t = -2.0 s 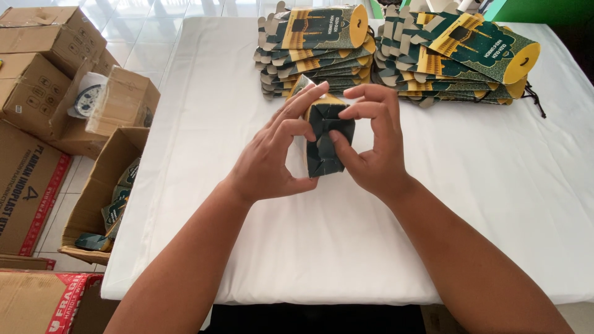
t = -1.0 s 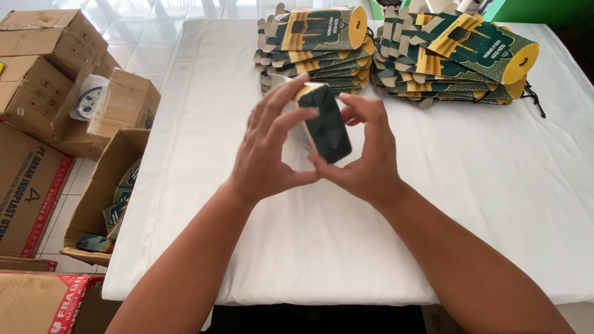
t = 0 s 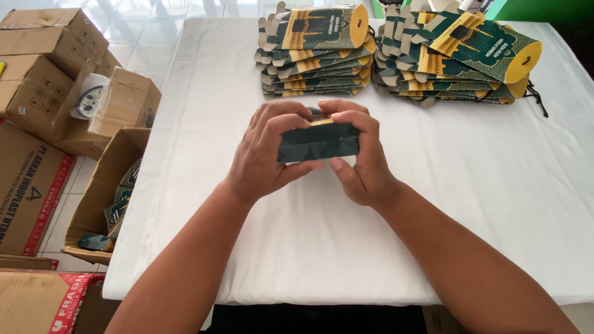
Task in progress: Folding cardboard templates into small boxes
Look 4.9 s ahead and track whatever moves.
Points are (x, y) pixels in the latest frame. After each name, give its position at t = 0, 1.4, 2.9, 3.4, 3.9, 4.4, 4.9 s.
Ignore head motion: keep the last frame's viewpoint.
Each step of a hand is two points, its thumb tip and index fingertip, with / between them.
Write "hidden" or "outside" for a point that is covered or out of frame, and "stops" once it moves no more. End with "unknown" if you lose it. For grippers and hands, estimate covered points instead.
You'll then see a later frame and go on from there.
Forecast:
green and yellow cardboard gift box: (318, 137) (337, 90) (318, 132) (317, 131) (318, 130) (317, 138) (318, 138)
left hand: (326, 167)/(308, 124) (316, 134)/(289, 95) (336, 163)/(307, 102) (335, 162)/(279, 88) (307, 131)/(300, 107) (304, 142)/(298, 120) (305, 142)/(299, 121)
right hand: (332, 156)/(334, 120) (357, 106)/(366, 86) (353, 128)/(336, 130) (343, 131)/(339, 120) (342, 129)/(338, 107) (339, 134)/(347, 110) (339, 135)/(346, 110)

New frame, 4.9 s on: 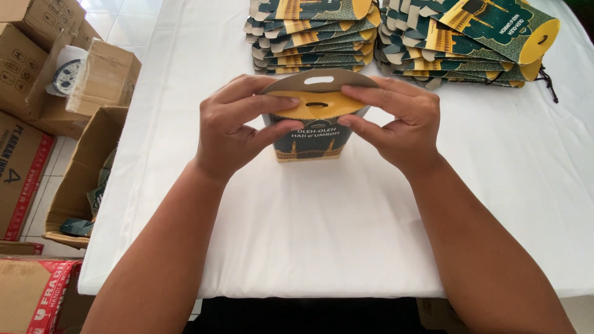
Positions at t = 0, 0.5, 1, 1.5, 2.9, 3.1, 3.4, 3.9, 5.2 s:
green and yellow cardboard gift box: (316, 121) (317, 118) (316, 123) (317, 123) (196, 39) (29, 81) (60, 121) (111, 140) (111, 140)
left hand: (301, 125)/(294, 102) (304, 117)/(281, 61) (304, 117)/(298, 114) (303, 113)/(305, 117) (110, 61)/(80, 42) outside outside (154, 64)/(145, 52) (291, 115)/(281, 94)
right hand: (338, 117)/(348, 89) (346, 111)/(352, 81) (343, 113)/(356, 109) (329, 128)/(355, 114) (345, 131)/(367, 65) (346, 125)/(350, 101) (332, 130)/(344, 75) (318, 131)/(332, 76) unknown

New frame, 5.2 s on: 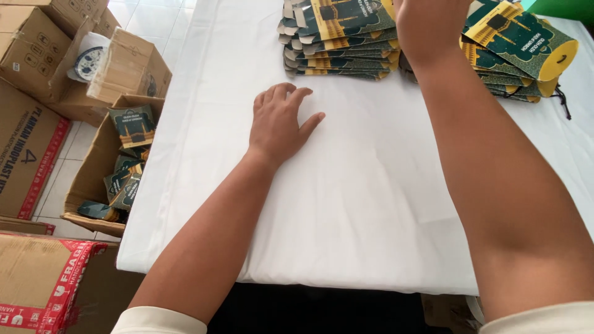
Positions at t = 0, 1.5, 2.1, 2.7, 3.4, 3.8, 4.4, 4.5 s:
green and yellow cardboard gift box: hidden (350, 97) (334, 99) (359, 102) (376, 122) (368, 123) stops
left hand: (319, 114)/(310, 93) (355, 126)/(336, 90) (359, 139)/(316, 66) (365, 148)/(339, 84) (342, 126)/(354, 111) (336, 114)/(348, 109) (331, 94)/(339, 87) (340, 106)/(348, 91)

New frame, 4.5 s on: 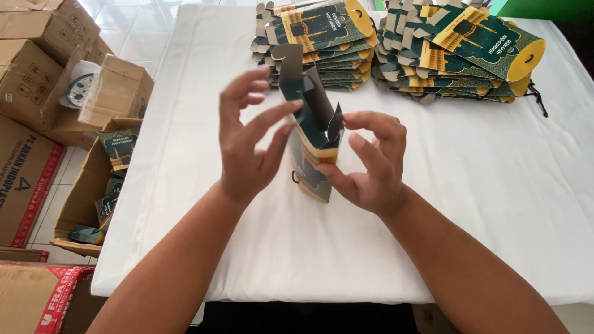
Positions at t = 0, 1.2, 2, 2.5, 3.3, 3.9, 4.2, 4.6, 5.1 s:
green and yellow cardboard gift box: (314, 135) (324, 118) (312, 120) (334, 117) (311, 116) (311, 112) (311, 111) (329, 128) (330, 127)
left hand: (291, 121)/(297, 105) (311, 155)/(309, 141) (278, 122)/(266, 82) (329, 156)/(321, 132) (315, 168)/(316, 159) (308, 140)/(279, 119) (294, 126)/(275, 110) (314, 144)/(285, 145) (318, 150)/(294, 147)
right hand: (328, 165)/(352, 138) (331, 151)/(336, 141) (342, 140)/(353, 124) (337, 142)/(330, 136) (326, 163)/(330, 154) (324, 216)/(310, 154) (346, 139)/(349, 100) (329, 129)/(332, 127) (324, 135)/(336, 142)

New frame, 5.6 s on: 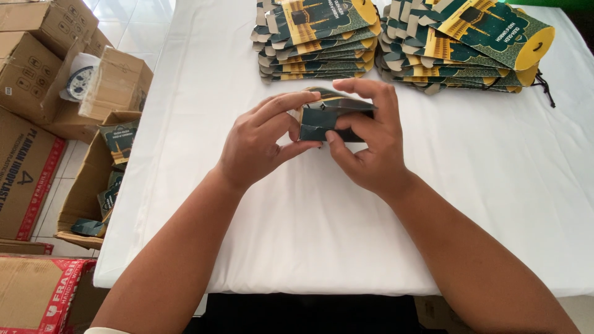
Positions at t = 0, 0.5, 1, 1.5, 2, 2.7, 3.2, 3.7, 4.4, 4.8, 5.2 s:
green and yellow cardboard gift box: (332, 117) (316, 114) (311, 121) (312, 122) (304, 114) (311, 102) (302, 115) (329, 128) (322, 122) (312, 112) (309, 110)
left hand: (320, 141)/(295, 139) (310, 130)/(319, 112) (315, 141)/(316, 118) (323, 145)/(317, 123) (320, 135)/(308, 116) (294, 118)/(269, 81) (331, 172)/(285, 68) (337, 176)/(324, 146) (331, 170)/(308, 134) (334, 157)/(306, 112) (301, 143)/(260, 67)
right hand: (328, 129)/(340, 138) (341, 125)/(332, 97) (325, 126)/(325, 104) (322, 127)/(329, 109) (323, 128)/(322, 108) (333, 129)/(369, 80) (334, 144)/(321, 121) (361, 120)/(358, 106) (338, 118)/(342, 106) (314, 162)/(352, 87) (338, 137)/(353, 92)

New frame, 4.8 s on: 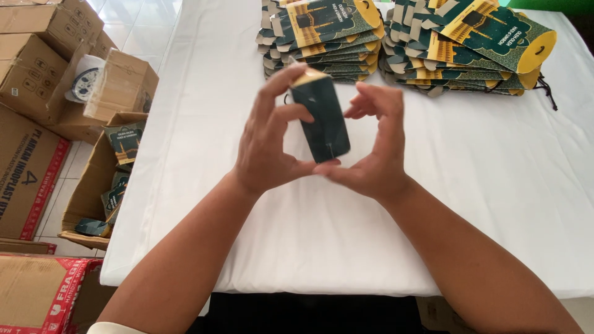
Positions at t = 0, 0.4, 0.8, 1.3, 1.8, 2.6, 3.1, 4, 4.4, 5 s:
green and yellow cardboard gift box: (317, 113) (315, 111) (325, 127) (325, 130) (306, 74) (312, 108) (319, 117) stops
left hand: (339, 158)/(312, 114) (308, 143)/(268, 69) (334, 175)/(313, 117) (337, 171)/(311, 121) (269, 97)/(235, 74) (327, 150)/(291, 81) (326, 150)/(302, 92) (317, 142)/(273, 83) (293, 114)/(296, 90) (304, 119)/(295, 104)
right hand: (320, 162)/(358, 89) (343, 138)/(359, 94) (349, 149)/(347, 96) (334, 153)/(341, 118) (330, 116)/(390, 57) (348, 121)/(356, 71) (397, 92)/(402, 95) (347, 119)/(346, 97) (343, 117)/(343, 85) (350, 115)/(356, 92)

